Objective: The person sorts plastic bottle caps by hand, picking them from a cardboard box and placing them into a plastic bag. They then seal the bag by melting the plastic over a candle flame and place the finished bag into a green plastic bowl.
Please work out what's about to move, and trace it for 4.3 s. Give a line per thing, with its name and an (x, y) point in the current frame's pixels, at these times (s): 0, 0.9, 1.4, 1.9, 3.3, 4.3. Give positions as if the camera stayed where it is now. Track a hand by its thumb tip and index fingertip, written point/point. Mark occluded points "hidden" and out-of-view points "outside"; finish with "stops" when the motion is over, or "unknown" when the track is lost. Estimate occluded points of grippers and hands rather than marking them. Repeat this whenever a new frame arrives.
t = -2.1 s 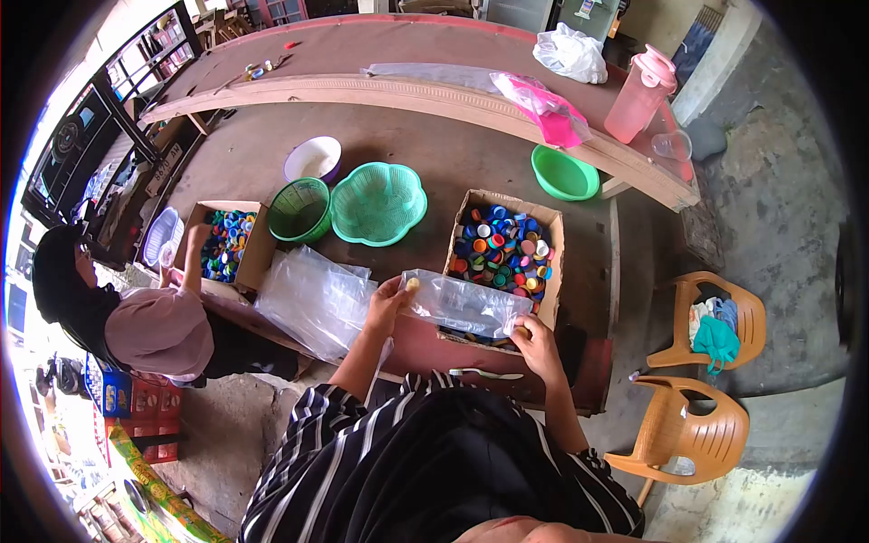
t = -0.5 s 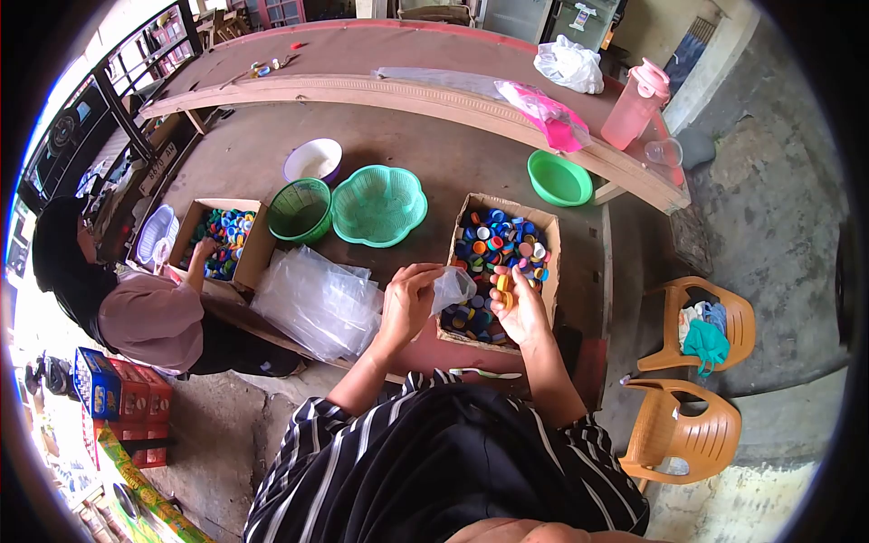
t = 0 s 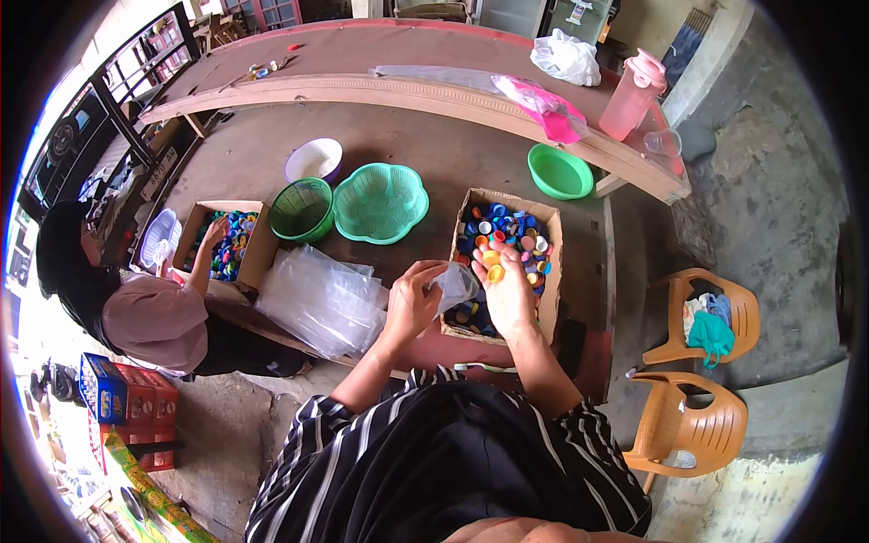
clear plastic bag: (455, 285) (455, 267) (447, 279) stops
left hand: (436, 285)/(445, 266) (436, 271)/(451, 251) (428, 311)/(430, 288) (446, 350)/(450, 330) (443, 349)/(449, 333) (470, 305)/(476, 283)
right hand: (508, 254)/(494, 246) (520, 295)/(517, 293) (518, 307)/(518, 301) (505, 312)/(512, 303) (503, 310)/(508, 299) (520, 293)/(513, 285)

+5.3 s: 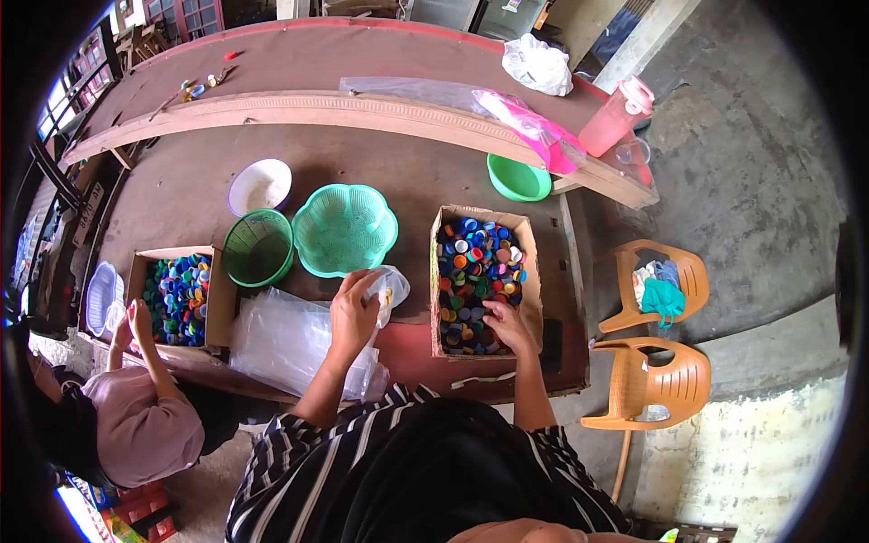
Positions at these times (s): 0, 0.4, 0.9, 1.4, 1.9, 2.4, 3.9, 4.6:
clear plastic bag: (387, 289) (385, 288) (399, 290) (398, 294) (402, 292) (399, 287) (404, 294) (415, 286)
left hand: (373, 299)/(378, 274) (368, 296)/(373, 267) (382, 296)/(389, 269) (379, 300)/(385, 274) (382, 294)/(390, 269) (380, 284)/(388, 261) (384, 290)/(394, 266) (410, 296)/(416, 264)
right hand: (483, 316)/(483, 301) (468, 295)/(471, 282) (476, 304)/(482, 297) (484, 309)/(484, 302) (480, 316)/(481, 300) (464, 319)/(457, 299) (497, 292)/(489, 283) (436, 321)/(440, 294)

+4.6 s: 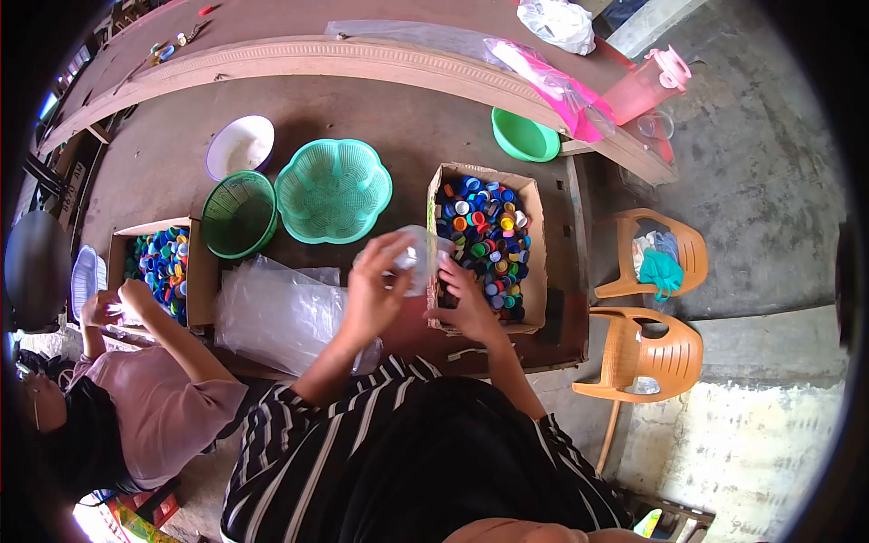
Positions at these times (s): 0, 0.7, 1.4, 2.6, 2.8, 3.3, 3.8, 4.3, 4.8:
clear plastic bag: (411, 258) (493, 255) (487, 272) (482, 266) (477, 262) (470, 268) (473, 290) (489, 286) (487, 280)
left hand: (407, 273)/(415, 238) (410, 279)/(433, 273) (417, 279)/(426, 278) (426, 290)/(430, 267) (419, 287)/(422, 266) (405, 282)/(407, 272) (404, 291)/(408, 288) (424, 298)/(430, 286) (419, 293)/(423, 282)
right hand: (434, 297)/(439, 266) (529, 251)/(510, 226) (530, 270)/(519, 248) (521, 268)/(512, 250) (532, 261)/(524, 242) (532, 276)/(537, 268) (532, 300)/(536, 297) (550, 290)/(551, 284) (552, 281)/(551, 272)

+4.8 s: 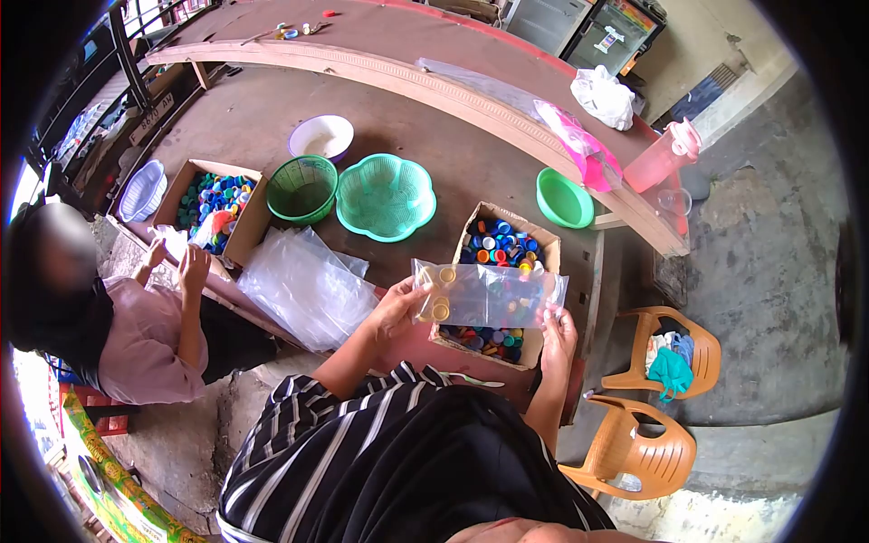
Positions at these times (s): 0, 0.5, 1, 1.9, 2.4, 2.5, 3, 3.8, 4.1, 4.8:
clear plastic bag: (489, 295) (460, 292) (467, 287) (463, 278) (465, 290) (464, 291) (473, 301) (474, 290) (466, 274) (458, 263)
left hand: (428, 286)/(435, 280) (398, 279)/(403, 273) (404, 272)/(412, 271) (404, 268)/(413, 264) (409, 287)/(416, 276) (408, 289)/(416, 279) (414, 296)/(427, 279) (414, 302)/(427, 272) (411, 288)/(420, 256) (411, 269)/(417, 249)
right hand: (548, 313)/(549, 306) (520, 314)/(523, 308) (525, 307)/(527, 301) (519, 292)/(520, 288) (521, 309)/(523, 305) (520, 312)/(521, 307) (527, 328)/(528, 321) (529, 311)/(530, 304) (521, 294)/(523, 286) (514, 280)/(515, 272)

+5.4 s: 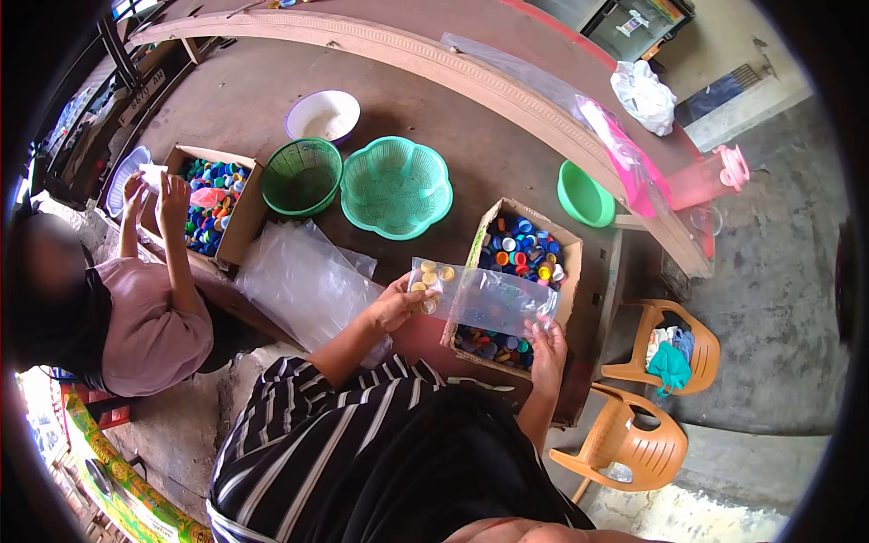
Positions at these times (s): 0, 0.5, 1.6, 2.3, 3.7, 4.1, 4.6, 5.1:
clear plastic bag: (483, 296) (481, 320) (486, 308) (486, 301) (494, 309) (494, 311) (485, 310) (454, 315)
left hand: (429, 293)/(434, 273) (427, 310)/(436, 298) (422, 286)/(441, 288) (425, 293)/(438, 287) (421, 301)/(448, 285) (422, 307)/(445, 287) (425, 292)/(438, 279) (463, 331)/(461, 297)
right hand: (536, 326)/(540, 315) (529, 355)/(531, 347) (540, 342)/(546, 329) (544, 331)/(546, 319) (557, 346)/(561, 337) (556, 347)/(560, 340) (544, 345)/(547, 336) (460, 347)/(460, 331)

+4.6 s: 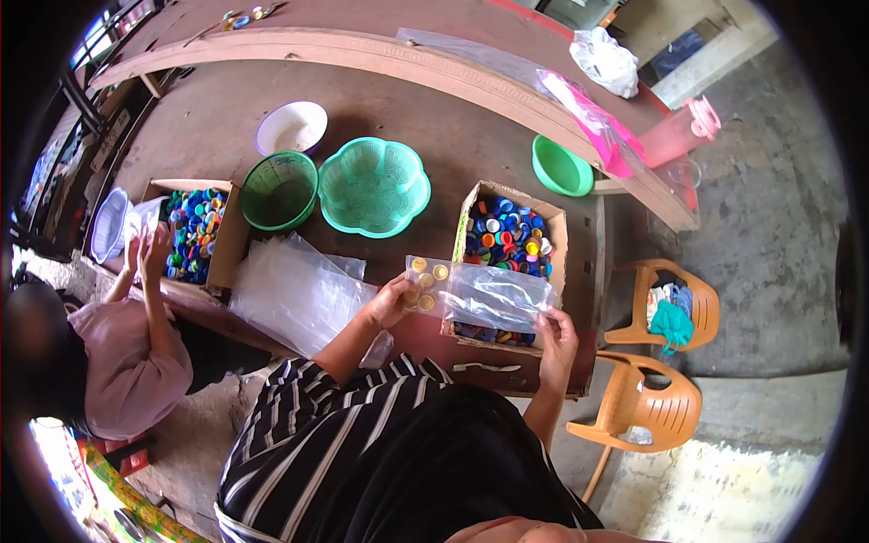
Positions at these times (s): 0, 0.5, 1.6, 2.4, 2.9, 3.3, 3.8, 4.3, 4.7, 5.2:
clear plastic bag: (479, 293) (449, 302) (443, 306) (470, 290) (464, 289) (464, 289) (465, 292) (476, 256) (479, 227) (489, 271)
left hand: (417, 284)/(428, 269) (460, 316)/(453, 283) (439, 304)/(456, 287) (491, 285)/(501, 258) (454, 302)/(454, 276) (439, 317)/(439, 299) (450, 302)/(457, 277) (460, 256)/(456, 252) (466, 246)/(450, 246) (477, 282)/(469, 270)
right hand: (542, 318)/(544, 308) (459, 332)/(457, 316) (493, 313)/(491, 296) (485, 318)/(488, 310) (483, 327)/(484, 318) (483, 318)/(488, 316) (502, 324)/(511, 323) (501, 321)/(509, 321) (506, 316)/(510, 313) (462, 305)/(457, 292)

